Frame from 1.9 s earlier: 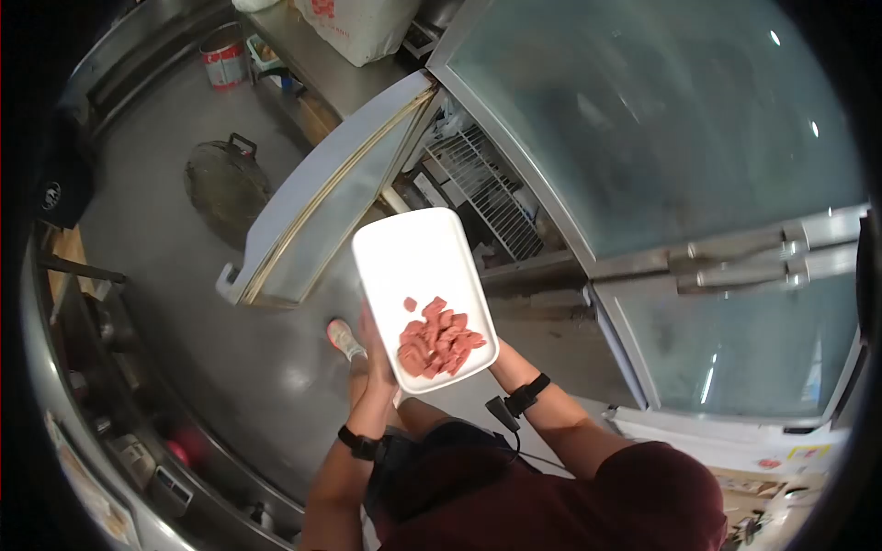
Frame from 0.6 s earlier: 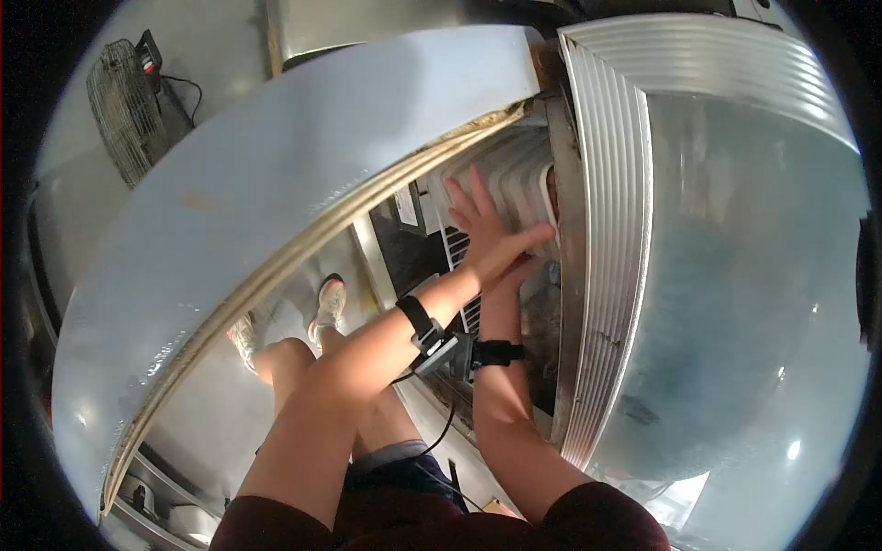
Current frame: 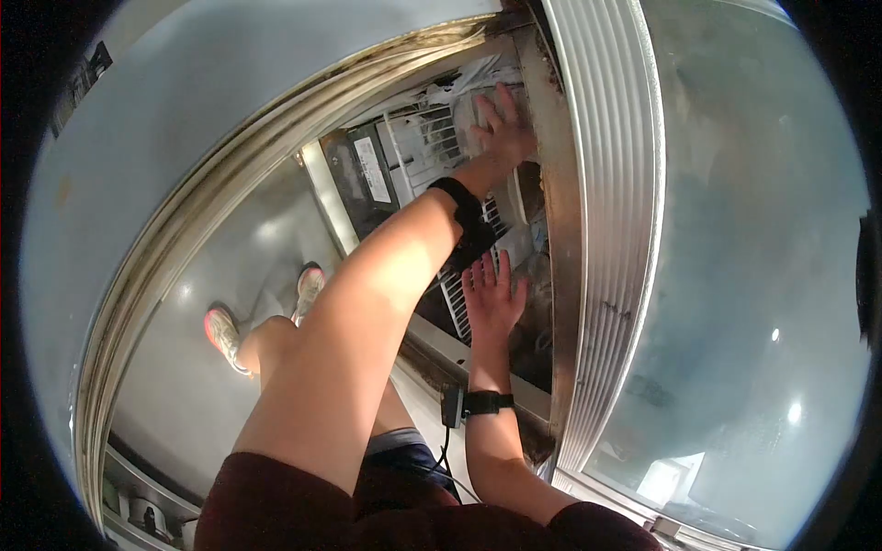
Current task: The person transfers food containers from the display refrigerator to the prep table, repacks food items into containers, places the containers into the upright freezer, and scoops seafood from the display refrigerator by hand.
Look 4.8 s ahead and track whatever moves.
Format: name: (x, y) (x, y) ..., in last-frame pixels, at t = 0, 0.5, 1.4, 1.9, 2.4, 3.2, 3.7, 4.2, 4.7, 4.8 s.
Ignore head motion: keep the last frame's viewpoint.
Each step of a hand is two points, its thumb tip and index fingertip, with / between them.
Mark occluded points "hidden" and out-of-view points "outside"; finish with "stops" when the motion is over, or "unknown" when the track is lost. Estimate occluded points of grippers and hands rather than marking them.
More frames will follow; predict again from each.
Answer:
stack of clear containers with tan food strips: hidden hidden hidden hidden hidden hidden hidden hidden (285, 524) (350, 437)
shallow clear container of dark food: hidden (526, 181) (519, 191) (550, 189) hidden hidden hidden hidden hidden hidden
left hand: (546, 134)/(522, 95) (289, 362)/(289, 329) (233, 409)/(232, 378) (230, 409)/(230, 380) (217, 545)/(207, 524) unknown
right hand: (526, 276)/(503, 251) (506, 206)/(487, 202) (533, 203)/(513, 203) (550, 232)/(558, 224) (442, 236)/(432, 234) unknown

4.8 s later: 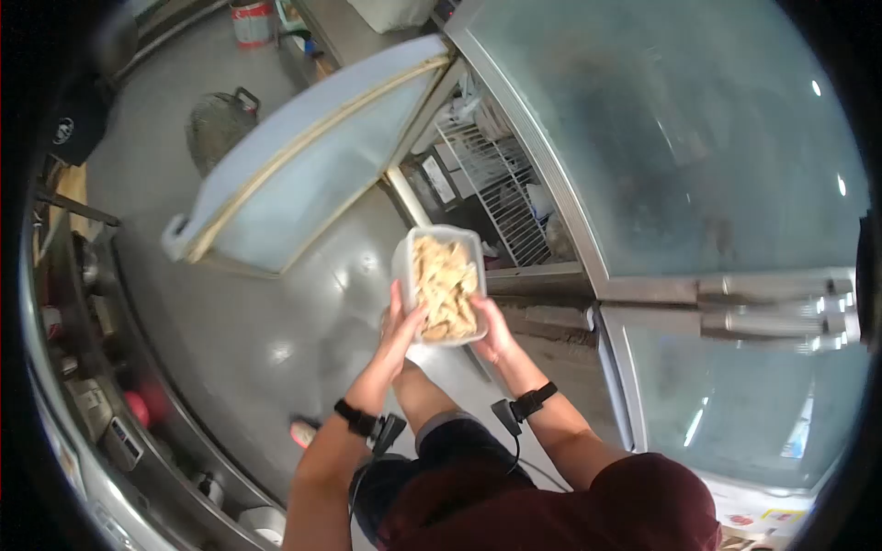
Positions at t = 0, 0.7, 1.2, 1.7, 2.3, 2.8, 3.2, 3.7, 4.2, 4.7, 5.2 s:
stack of clear containers with tan food strips: (444, 287) (523, 167) (505, 177) stops
left hand: (425, 305)/(401, 279) (508, 156)/(490, 147) (345, 274)/(344, 273) (311, 544)/(309, 534) outside outside outside unknown
right hand: (475, 298)/(453, 291) (541, 177)/(524, 171) (535, 169)/(520, 173) (333, 301)/(338, 296) outside outside unknown

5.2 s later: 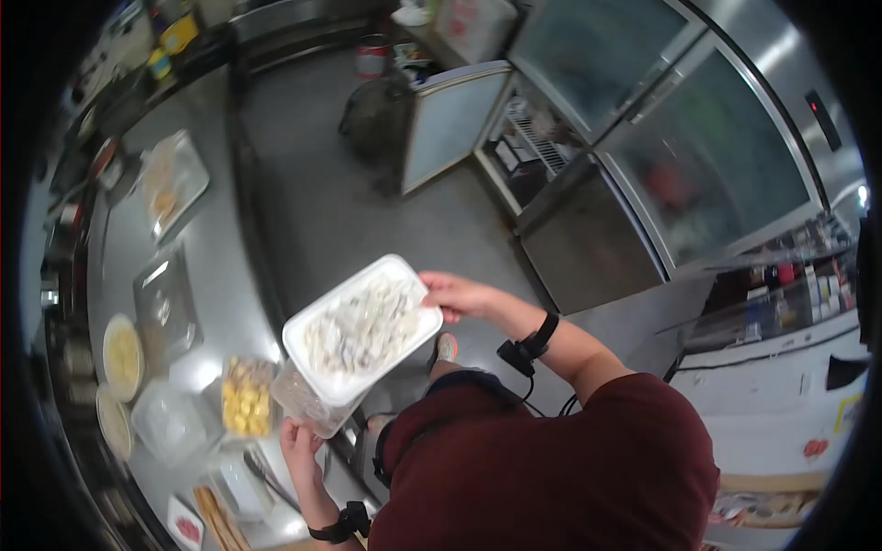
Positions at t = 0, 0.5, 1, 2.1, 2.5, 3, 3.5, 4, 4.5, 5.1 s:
white tray of pale seafood: (362, 328) (427, 250) (479, 146) (561, 156) (562, 133) stops
clear container of pale pink seafood: (311, 399) hidden hidden (551, 166) (549, 136) stops
clear container of long orange-brown rolls: (220, 521) (220, 521) (220, 521) (220, 521) (220, 521) (220, 521) (220, 521) outside outside (345, 242)
left hand: (308, 424)/(306, 422) (372, 301)/(373, 294) (437, 136)/(444, 148) (434, 168)/(435, 175) (402, 165)/(403, 172) (400, 325)/(398, 330) outside/(327, 548) outside/(268, 543) outside (336, 304)/(325, 298)
right hand: (423, 302)/(408, 294) (471, 255)/(456, 257) (507, 170)/(501, 173) (571, 175)/(567, 181) (530, 152)/(528, 153) (476, 177)/(469, 179) (465, 233)/(457, 231) (406, 334)/(400, 327) (398, 333)/(396, 327) (428, 249)/(416, 251)

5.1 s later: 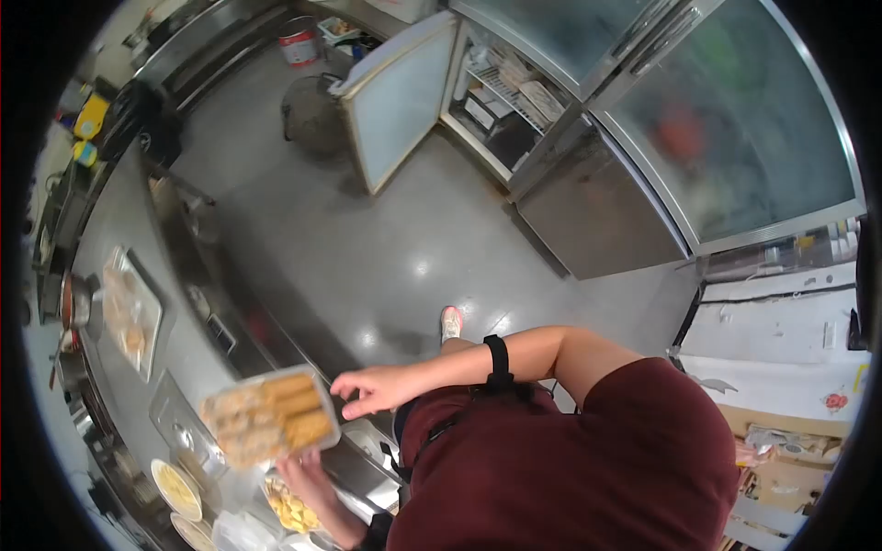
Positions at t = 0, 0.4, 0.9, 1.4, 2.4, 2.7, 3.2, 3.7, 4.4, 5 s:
clear container of long orange-brown rolls: (270, 417) (418, 189) (493, 151) (511, 138) hidden hidden hidden hidden hidden hidden
left hand: (291, 455)/(281, 443) (414, 220)/(409, 221) (352, 67)/(338, 63) (341, 80)/(327, 80) (535, 392)/(514, 404) (595, 483)/(585, 491) (640, 511)/(638, 511) (614, 475)/(606, 466) (582, 547)/(581, 537) outside
right hand: (350, 411)/(345, 397) (461, 201)/(463, 203) (489, 168)/(488, 168) (504, 146)/(502, 147) (482, 229)/(470, 227) (448, 334)/(437, 331) outside outside outside outside

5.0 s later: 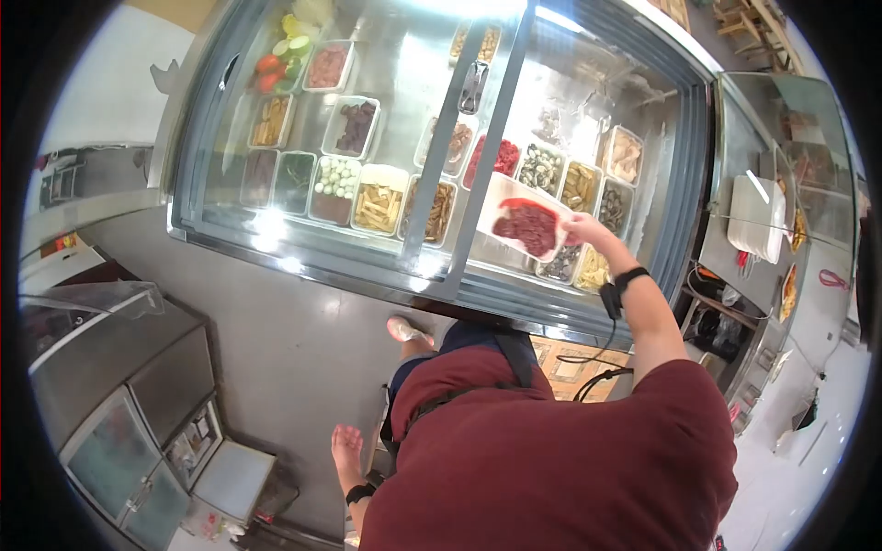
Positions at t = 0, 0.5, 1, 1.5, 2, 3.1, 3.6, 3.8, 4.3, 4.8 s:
white tray of dark red liver: (524, 219) (436, 301) (224, 435) (206, 458) (202, 441) hidden hidden hidden (197, 437) hidden
lower freezer door: (234, 478) (234, 478) (234, 478) (234, 478) (234, 478) (234, 478) (234, 478) (234, 478) (230, 485) (193, 470)
left hand: (338, 429)/(339, 424) (329, 455)/(331, 448) (266, 496)/(267, 487) (301, 514)/(304, 510) (249, 526)/(255, 526) unknown
right hand: (562, 224)/(561, 227) (514, 300)/(512, 294) (215, 440)/(217, 436) (197, 456)/(199, 456) (201, 442)/(203, 442) unknown

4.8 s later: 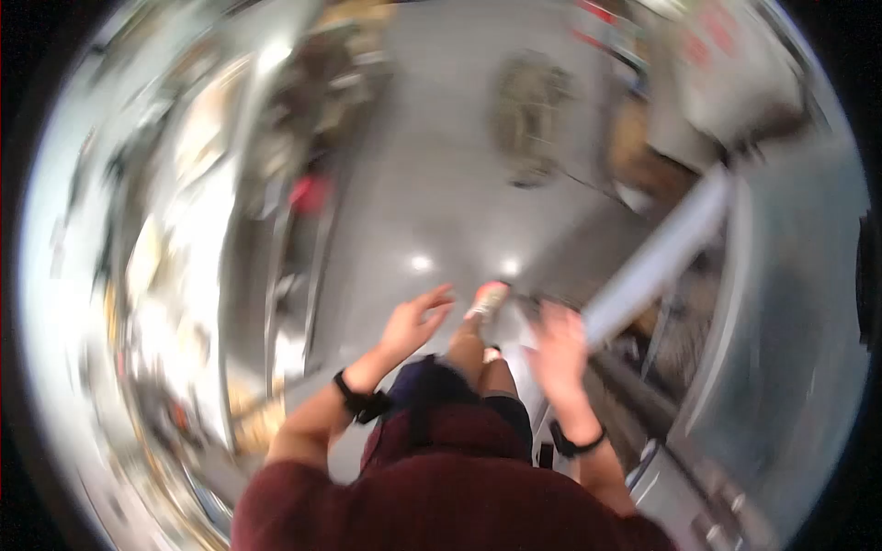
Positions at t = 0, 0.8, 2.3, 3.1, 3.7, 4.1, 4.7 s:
lower freezer door: (648, 275) (673, 222) stops
left hand: (446, 314)/(449, 290) (255, 433)/(254, 422) (273, 529)/(278, 528) (252, 507)/(255, 507) (165, 427)/(167, 426) (136, 357)/(139, 357) (133, 256)/(135, 255)
right hand: (537, 345)/(542, 327) (578, 409)/(587, 383) (221, 479)/(224, 477) (191, 459)/(194, 455) (141, 372)/(142, 368) (127, 314)/(129, 313) (139, 239)/(141, 240)

